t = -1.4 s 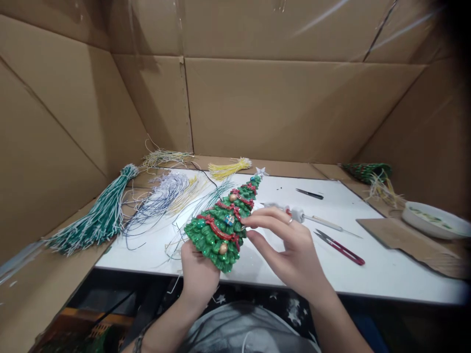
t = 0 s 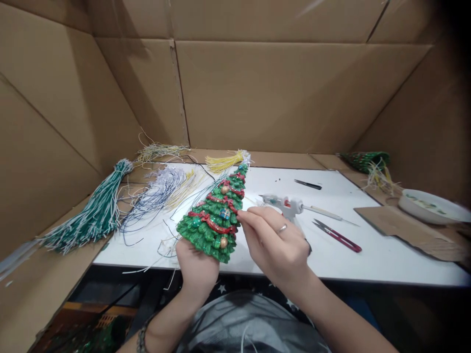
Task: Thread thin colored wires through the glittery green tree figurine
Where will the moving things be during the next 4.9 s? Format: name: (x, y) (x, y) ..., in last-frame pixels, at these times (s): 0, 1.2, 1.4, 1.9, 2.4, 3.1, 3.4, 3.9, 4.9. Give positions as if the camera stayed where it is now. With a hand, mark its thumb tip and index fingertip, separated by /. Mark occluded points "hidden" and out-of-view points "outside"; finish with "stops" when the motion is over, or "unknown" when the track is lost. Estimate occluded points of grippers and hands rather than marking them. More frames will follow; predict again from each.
glittery green Christmas tree figurine: (218, 213) (208, 207) (208, 207) (209, 208) (210, 208) (210, 208) (209, 209) (208, 209) (216, 211)
white hot glue gun: (288, 206) (284, 261) (269, 253) (269, 249) (273, 251) (271, 251) (270, 251) (280, 251) (282, 211)
left hand: (234, 231)/(221, 223) (217, 215)/(211, 212) (217, 215)/(213, 213) (218, 215)/(212, 211) (219, 217)/(212, 212) (219, 216)/(211, 212) (218, 215)/(212, 212) (216, 215)/(210, 213) (219, 213)/(216, 213)
right hand: (244, 218)/(236, 217) (276, 250)/(264, 241) (272, 245)/(262, 241) (271, 244)/(262, 241) (272, 244)/(263, 242) (272, 248)/(262, 242) (272, 249)/(261, 243) (276, 244)/(266, 238) (291, 222)/(322, 210)

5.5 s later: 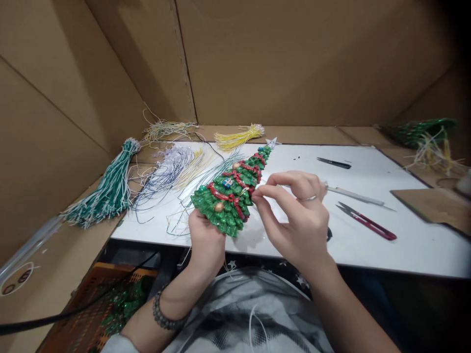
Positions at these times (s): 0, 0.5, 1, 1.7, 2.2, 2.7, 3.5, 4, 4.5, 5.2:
glittery green Christmas tree figurine: (232, 194) (231, 193) (239, 196) (252, 199) (254, 201) (253, 203) (253, 207) (254, 205) (252, 203) (258, 199)
left hand: (238, 200)/(231, 195) (236, 200)/(226, 198) (235, 202)/(237, 207) (255, 217)/(248, 216) (261, 223)/(246, 212) (258, 224)/(249, 203) (266, 231)/(263, 223) (262, 228)/(262, 218) (261, 223)/(258, 215) (255, 213)/(258, 223)
right hand: (260, 194)/(256, 197) (343, 179)/(324, 173) (267, 188)/(250, 172) (269, 201)/(265, 173) (268, 208)/(263, 175) (263, 209)/(267, 176) (273, 211)/(269, 176) (270, 210)/(269, 180) (266, 207)/(266, 186) (270, 200)/(267, 184)

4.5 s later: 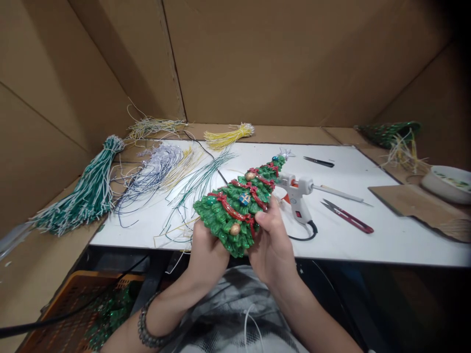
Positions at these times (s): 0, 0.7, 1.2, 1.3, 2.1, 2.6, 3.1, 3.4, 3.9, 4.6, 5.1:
glittery green Christmas tree figurine: (241, 203) (246, 198) (251, 198) (251, 198) (258, 201) (266, 204) (258, 206) (263, 202) (271, 192) (267, 190) (268, 182)
left hand: (250, 222)/(247, 214) (244, 213)/(247, 223) (247, 218)/(264, 213) (248, 217)/(266, 213) (254, 245)/(261, 219) (258, 255)/(266, 222) (260, 260)/(254, 206) (258, 252)/(263, 222) (247, 234)/(252, 209) (238, 203)/(243, 182) (241, 201)/(244, 182)
right hand: (254, 207)/(255, 185) (259, 200)/(256, 184) (264, 200)/(265, 178) (265, 200)/(267, 178) (270, 206)/(272, 179) (276, 211)/(282, 183) (275, 218)/(276, 185) (275, 211)/(281, 182) (296, 207)/(297, 176) (276, 201)/(291, 174) (298, 211)/(292, 165)

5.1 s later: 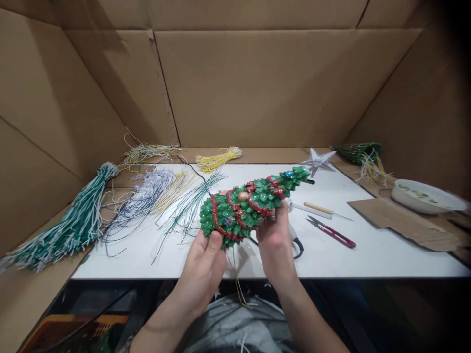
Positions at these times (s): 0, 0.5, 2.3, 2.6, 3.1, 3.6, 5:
glittery green Christmas tree figurine: (247, 205) (248, 202) (194, 178) (137, 156) (114, 156) (21, 139) (82, 147)
left hand: (223, 224)/(229, 205) (218, 224)/(223, 221) (162, 207)/(176, 196) (104, 204)/(119, 186) (72, 203)/(92, 188) outside/(16, 200) outside/(37, 193)
right hand: (270, 232)/(267, 190) (265, 196)/(265, 178) (219, 142)/(188, 139) (198, 189)/(198, 189) (194, 202)/(194, 192) unknown

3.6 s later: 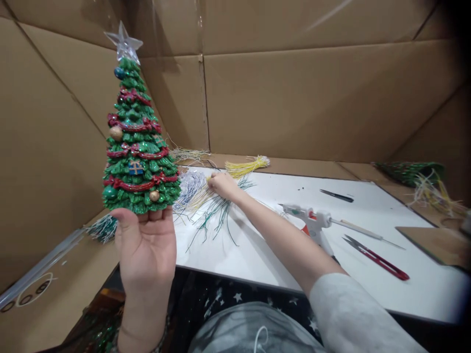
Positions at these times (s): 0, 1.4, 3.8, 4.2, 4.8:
glittery green Christmas tree figurine: (137, 142) (163, 149) hidden (68, 134) (68, 133)
thin pale yellow wire: hidden (212, 177) (219, 165) (221, 167) (225, 162)

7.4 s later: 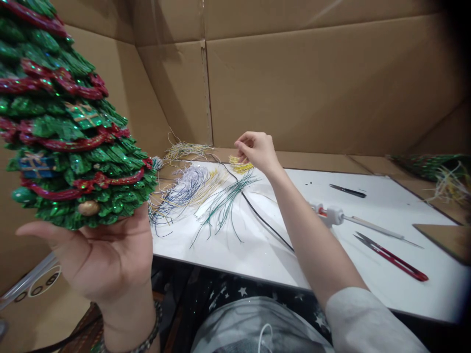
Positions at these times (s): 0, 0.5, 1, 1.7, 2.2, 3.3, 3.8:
thin pale yellow wire: (237, 157) (255, 189) (259, 193) (265, 198) stops
thin pale yellow wire: hidden hidden hidden (204, 189) (209, 182) (244, 178) (263, 195)
left hand: (24, 199)/(55, 180) (37, 197)/(64, 176) (22, 202)/(64, 173) (26, 198)/(72, 179) (23, 203)/(55, 179) (19, 206)/(37, 171) unknown
right hand: (236, 145)/(232, 148) (241, 169)/(244, 166) unknown

